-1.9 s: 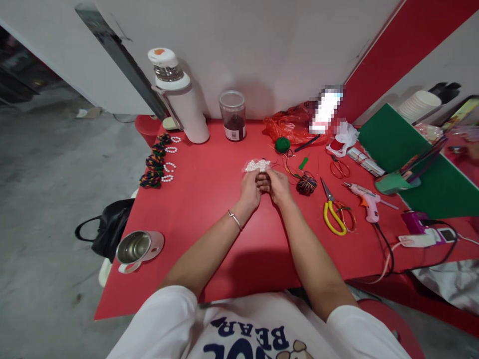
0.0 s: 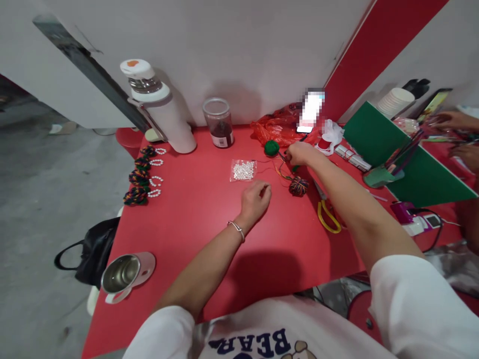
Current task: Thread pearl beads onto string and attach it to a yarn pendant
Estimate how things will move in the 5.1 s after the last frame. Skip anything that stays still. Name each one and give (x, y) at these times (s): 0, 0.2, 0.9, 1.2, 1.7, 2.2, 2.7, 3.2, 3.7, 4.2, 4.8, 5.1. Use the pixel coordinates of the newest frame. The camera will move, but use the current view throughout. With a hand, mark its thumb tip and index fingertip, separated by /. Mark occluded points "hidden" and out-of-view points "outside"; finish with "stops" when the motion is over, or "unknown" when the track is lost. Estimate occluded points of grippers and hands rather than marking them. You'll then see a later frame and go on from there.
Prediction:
thin red string: (269, 165) (278, 164) (280, 200) (273, 217) (270, 217) (267, 214) (266, 211) (265, 209) (270, 205) (266, 207) (256, 197) (253, 202)
left hand: (270, 186)/(271, 190) (267, 174)/(270, 174) (271, 206)/(270, 208) (277, 222)/(272, 219) (270, 220)/(264, 221) (266, 217)/(262, 220) (264, 217)/(262, 219) (260, 212)/(257, 213) (265, 216)/(261, 209) (269, 220)/(266, 216) (257, 211)/(254, 211) (255, 207)/(250, 202)
right hand: (292, 161)/(289, 160) (298, 162)/(299, 159) (298, 215)/(295, 216) (276, 234)/(272, 233) (277, 225)/(274, 226) (273, 222)/(270, 223) (274, 218)/(265, 205) (268, 214)/(264, 214) (272, 211)/(269, 201) (267, 212)/(264, 213) (267, 188)/(267, 178) (258, 205)/(254, 192)

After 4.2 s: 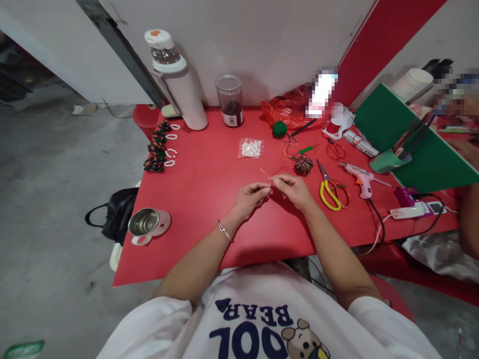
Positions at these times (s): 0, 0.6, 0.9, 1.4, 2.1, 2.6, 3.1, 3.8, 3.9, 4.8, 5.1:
thin red string: (271, 179) (261, 171) (259, 176) (264, 179) (262, 178) stops
left hand: (272, 189)/(270, 189) (262, 181)/(259, 184) (260, 179)/(256, 176) (263, 183)/(265, 184) (261, 180)/(258, 182) (264, 182)/(261, 182) (265, 183)/(262, 182) (265, 183)/(263, 183) (265, 183)/(263, 183) (261, 179)/(261, 179) (261, 179)/(259, 184)
right hand: (271, 182)/(269, 185) (273, 163)/(273, 155) (263, 178)/(261, 168) (262, 185)/(259, 168) (265, 177)/(263, 182) (263, 177)/(262, 181) (264, 177)/(264, 182) (264, 178)/(262, 183) (264, 177)/(263, 183) (264, 180)/(263, 186) (262, 183)/(262, 189)

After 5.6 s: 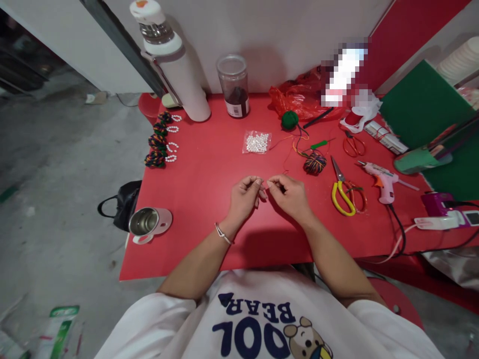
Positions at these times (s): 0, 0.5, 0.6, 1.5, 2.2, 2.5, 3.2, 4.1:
left hand: (264, 178)/(262, 185) (271, 183)/(272, 185) stops

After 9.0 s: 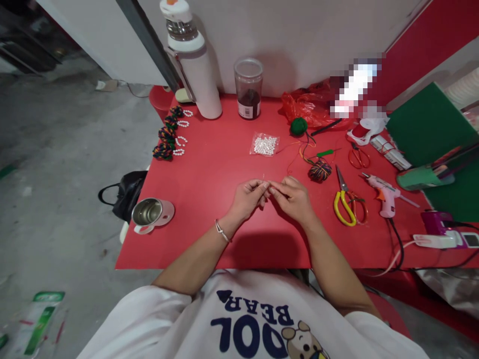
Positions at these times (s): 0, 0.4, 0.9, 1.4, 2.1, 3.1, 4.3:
left hand: (272, 182)/(268, 191) (272, 183)/(268, 190) (274, 184)/(268, 193) (274, 186)/(273, 187) (276, 187)/(277, 188) stops

